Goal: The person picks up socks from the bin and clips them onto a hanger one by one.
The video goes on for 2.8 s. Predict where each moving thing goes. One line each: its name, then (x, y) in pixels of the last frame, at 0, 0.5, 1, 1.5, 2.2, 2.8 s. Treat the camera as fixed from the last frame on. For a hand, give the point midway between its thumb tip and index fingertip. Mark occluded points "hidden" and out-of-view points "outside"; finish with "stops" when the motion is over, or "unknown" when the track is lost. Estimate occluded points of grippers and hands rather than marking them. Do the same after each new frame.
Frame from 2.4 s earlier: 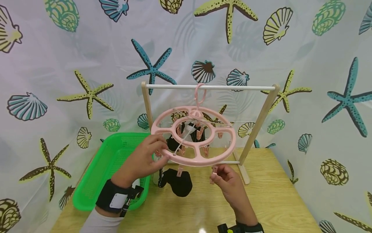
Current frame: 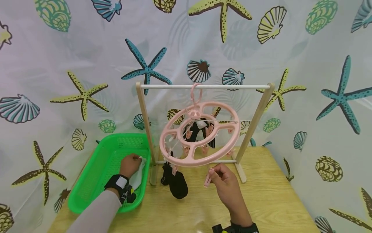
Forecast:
white sock: (137, 175) (144, 174) (172, 193) (194, 196) stops
left hand: (143, 156) (149, 163) (175, 182) (197, 183) (201, 178) (199, 177)

